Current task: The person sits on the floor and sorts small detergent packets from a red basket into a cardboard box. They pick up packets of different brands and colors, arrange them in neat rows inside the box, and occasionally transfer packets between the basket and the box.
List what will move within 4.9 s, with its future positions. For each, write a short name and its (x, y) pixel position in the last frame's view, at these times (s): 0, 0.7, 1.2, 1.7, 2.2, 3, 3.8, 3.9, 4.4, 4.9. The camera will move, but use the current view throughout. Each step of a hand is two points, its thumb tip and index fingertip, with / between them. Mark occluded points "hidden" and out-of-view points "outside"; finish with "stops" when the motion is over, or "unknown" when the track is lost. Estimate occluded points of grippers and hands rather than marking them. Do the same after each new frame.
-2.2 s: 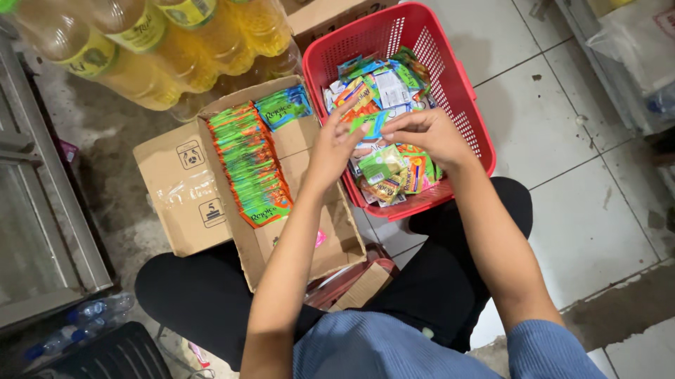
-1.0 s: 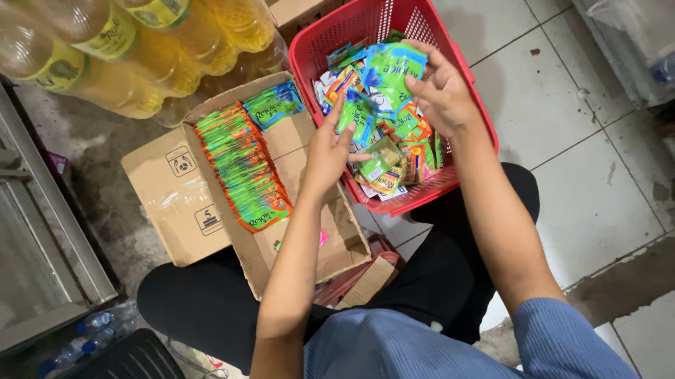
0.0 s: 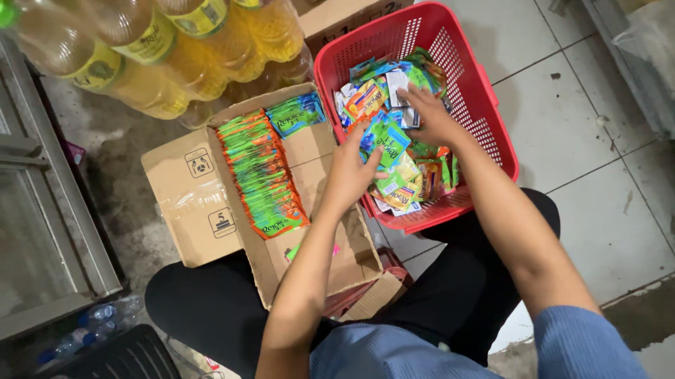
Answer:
bunch of blue-green sachets: (383, 140) (373, 133) (374, 130) (373, 133) (375, 132) (379, 130) (341, 210) (339, 212) (408, 208) (407, 223)
white-backed sachet: (398, 86) (439, 116) (436, 129) (433, 141) stops
blue-green Rejoice sachet: hidden (409, 107) (405, 107) (416, 109) (431, 117) (412, 128) (382, 207) (404, 210) (437, 216) (456, 210)
left hand: (381, 151)/(373, 123) (365, 135)/(357, 115) (362, 130)/(361, 116) (363, 130)/(360, 116) (368, 132)/(369, 117) (371, 136)/(368, 112) (340, 220)/(330, 197) (336, 221)/(327, 198) (411, 218)/(410, 183) (411, 228)/(405, 198)
right hand: (409, 136)/(400, 93) (443, 116)/(445, 101) (399, 138)/(400, 84) (418, 127)/(408, 108) (435, 128)/(430, 101) (402, 136)/(399, 117) (393, 197)/(392, 188) (411, 199)/(411, 190) (437, 226)/(436, 211) (446, 219)/(494, 186)

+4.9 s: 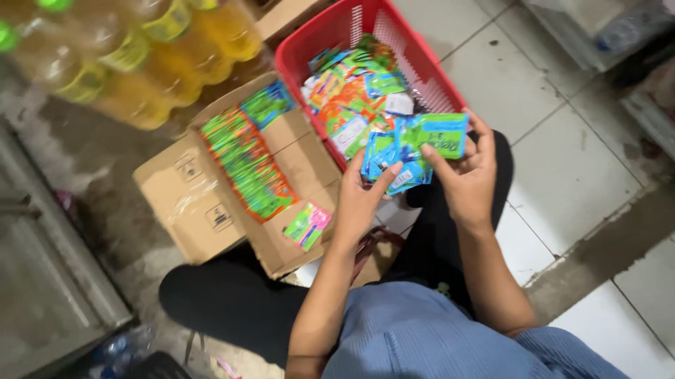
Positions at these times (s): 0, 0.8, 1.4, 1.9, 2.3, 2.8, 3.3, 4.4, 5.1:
bunch of blue-green sachets: (393, 165) (265, 195) (269, 186) (271, 157) (276, 163) (277, 162) (278, 171) (284, 172) (273, 165)
blue-green Rejoice sachet: (432, 136) (276, 105) (274, 105) (260, 114) (260, 114) (260, 114) (260, 114) hidden hidden
blue-green Rejoice sachet: hidden hidden hidden (271, 151) (286, 117) (263, 152) (293, 141) (279, 103) (257, 114)
blue-green Rejoice sachet: hidden hidden hidden hidden hidden hidden hidden (280, 169) (268, 159)
left hand: (398, 167)/(387, 145) (262, 203)/(255, 193) (266, 193)/(263, 186) (266, 166)/(260, 157) (265, 165)/(265, 157) (260, 167)/(260, 153) (263, 167)/(267, 158) (267, 168)/(269, 160) (257, 163)/(261, 154)
right hand: (427, 152)/(462, 114) (287, 112)/(286, 108) (281, 116)/(273, 92) (282, 110)/(281, 102) (294, 116)/(297, 108) (276, 184)/(269, 164) (294, 138)/(297, 116) (285, 109)/(282, 87) (266, 139)/(261, 120)

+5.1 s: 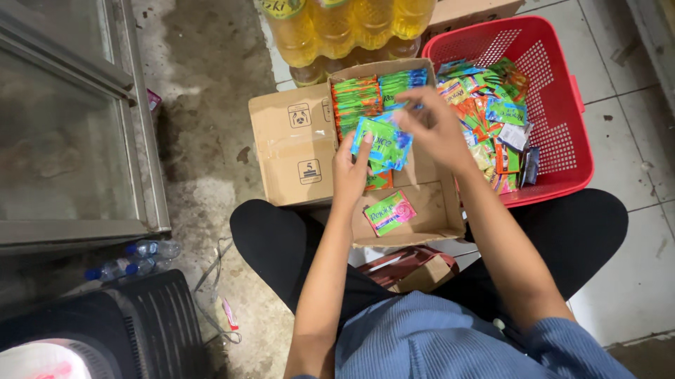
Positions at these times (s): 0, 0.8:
bunch of blue-green sachets: (381, 145) (393, 153)
blue-green Rejoice sachet: (383, 138) (401, 99)
left hand: (370, 137)/(372, 131) (392, 151)/(385, 138)
right hand: (396, 118)/(397, 100) (411, 109)/(411, 104)

